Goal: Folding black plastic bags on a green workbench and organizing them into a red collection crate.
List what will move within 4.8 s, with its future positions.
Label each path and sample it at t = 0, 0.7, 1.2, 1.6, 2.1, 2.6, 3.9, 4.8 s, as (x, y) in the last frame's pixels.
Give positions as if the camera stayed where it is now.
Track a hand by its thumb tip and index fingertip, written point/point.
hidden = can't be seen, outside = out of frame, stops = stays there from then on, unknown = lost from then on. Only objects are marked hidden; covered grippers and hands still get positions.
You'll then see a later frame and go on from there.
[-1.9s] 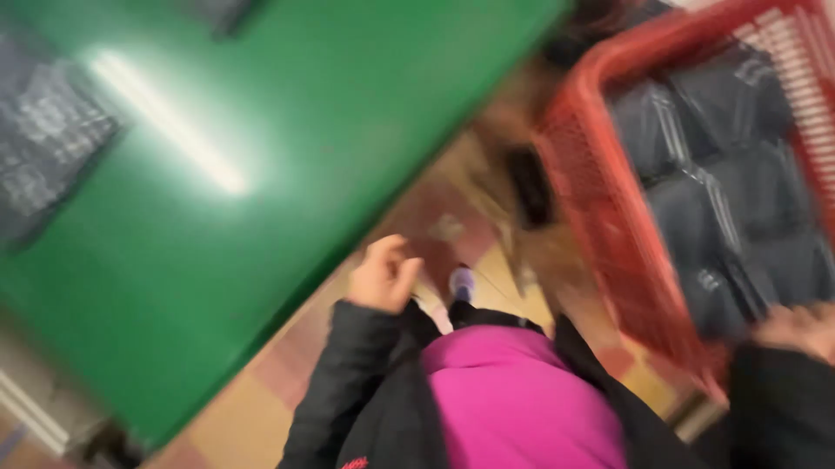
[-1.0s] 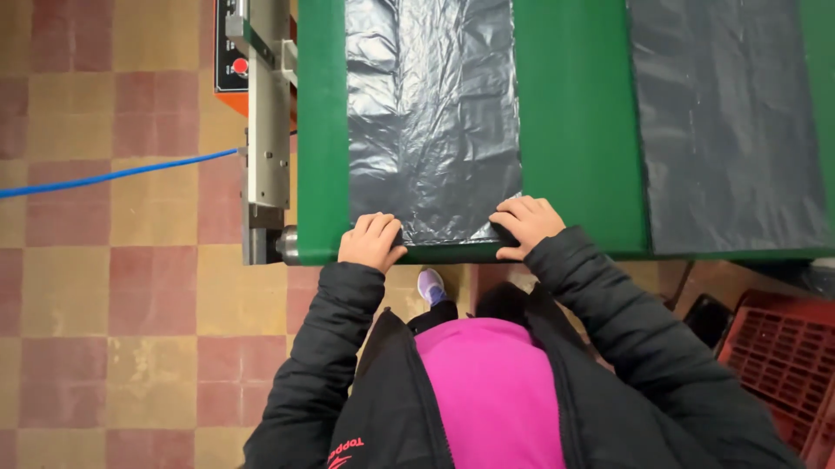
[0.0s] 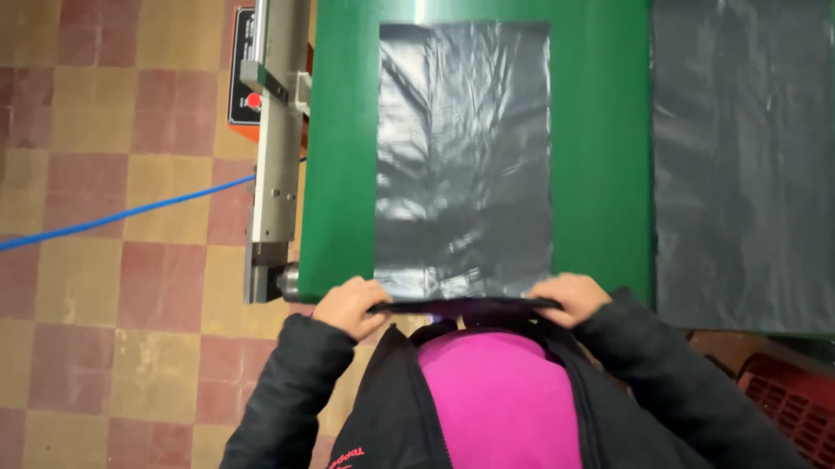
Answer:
black plastic bag: (463, 169) (468, 151) (475, 133) (461, 171) (459, 191) (469, 202) (447, 195) (447, 195)
black plastic bag: (744, 163) (744, 163) (744, 163) (744, 163) (744, 163) (744, 163) (666, 159) (618, 176)
left hand: (380, 306)/(380, 296) (394, 98)/(384, 97) (421, 110)/(445, 118) (372, 144)/(388, 142) (455, 204)/(443, 157) (424, 246)/(420, 242) (670, 266)/(675, 256) (613, 72)/(596, 57)
right hand: (542, 306)/(531, 293) (524, 82)/(528, 67) (518, 103)/(512, 85) (517, 207)/(508, 198) (457, 203)/(477, 157) (438, 256)/(432, 228) (733, 295)/(734, 274) (711, 80)/(720, 62)

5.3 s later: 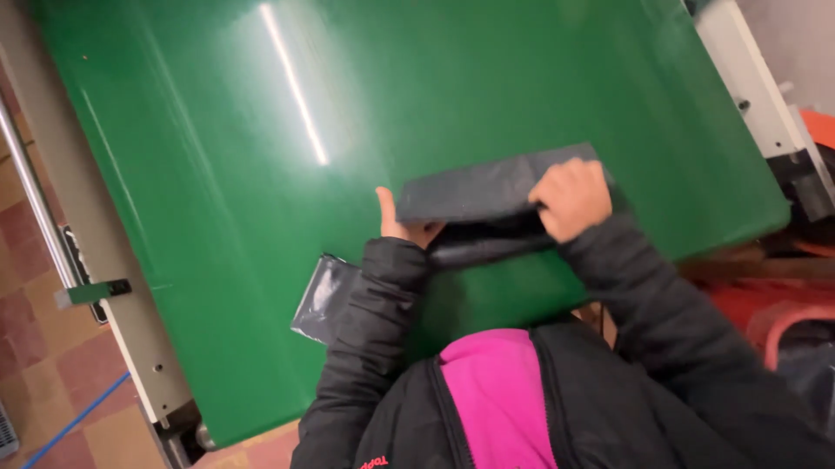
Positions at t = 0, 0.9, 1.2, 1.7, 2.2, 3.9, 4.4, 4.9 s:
black plastic bag: (324, 300) (324, 300) (324, 300) (324, 300) (391, 320) hidden hidden hidden
black plastic bag: (496, 202) (538, 229) (543, 224) (457, 277) (390, 275) hidden hidden hidden
black plastic bag: hidden hidden hidden hidden hidden (309, 364) (248, 393) (267, 392)
left hand: (381, 188)/(427, 185) (498, 214)/(500, 236) (507, 214)/(492, 209) (395, 316)/(384, 305) (348, 287)/(322, 272) outside/(580, 460) (340, 450)/(304, 427) outside
right hand: (539, 200)/(535, 195) (534, 279)/(524, 262) (566, 244)/(554, 230) (473, 286)/(473, 264) (396, 299)/(403, 273) unknown

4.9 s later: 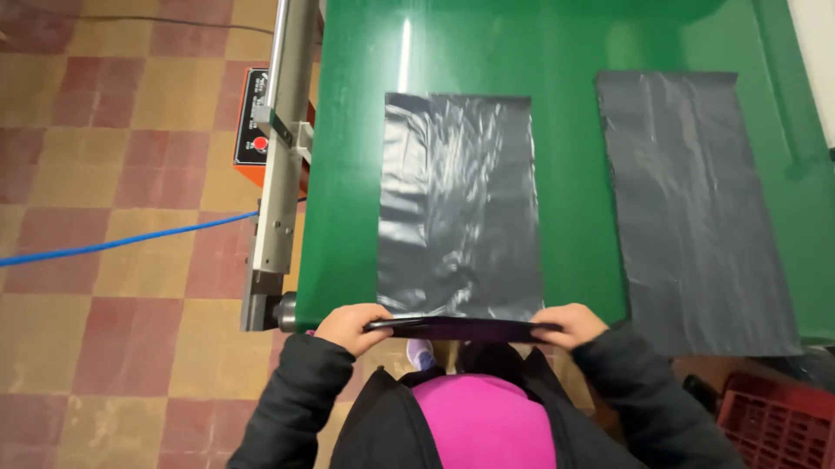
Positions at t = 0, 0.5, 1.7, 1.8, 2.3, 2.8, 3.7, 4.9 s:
black plastic bag: (459, 215) (458, 188) (464, 204) (462, 209) (483, 230) (480, 219) (483, 212) (483, 212)
black plastic bag: (691, 212) (691, 212) (691, 212) (691, 212) (691, 212) (691, 212) (668, 207) (622, 194)
left hand: (389, 328)/(388, 317) (393, 130)/(383, 128) (372, 185)/(385, 181) (395, 218)/(381, 198) (458, 242)/(454, 249) (459, 206)/(438, 201) (652, 252)/(647, 252) (561, 140)/(578, 165)
right hand: (537, 331)/(532, 324) (516, 137)/(521, 130) (509, 240)/(504, 234) (509, 246)/(500, 237) (469, 280)/(462, 271) (501, 246)/(496, 243) (765, 305)/(776, 289) (693, 173)/(696, 161)

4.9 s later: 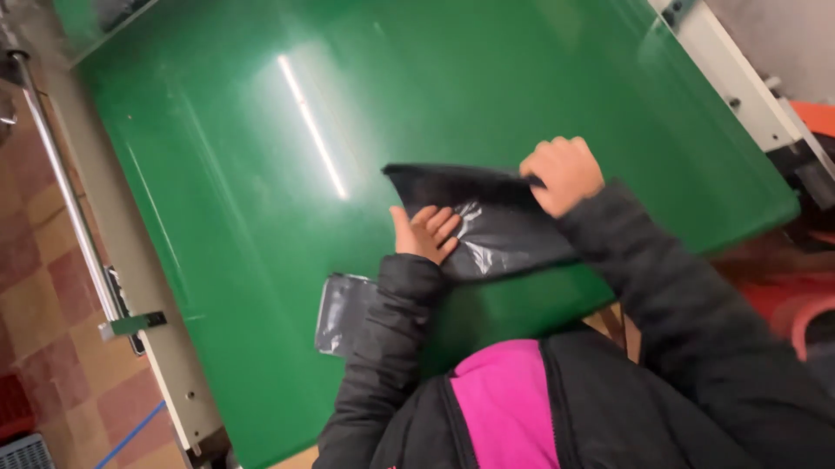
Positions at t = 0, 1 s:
black plastic bag: (489, 219) (544, 286)
left hand: (396, 205)/(438, 204) (512, 258)/(517, 272)
right hand: (531, 183)/(525, 173) (539, 318)/(524, 306)

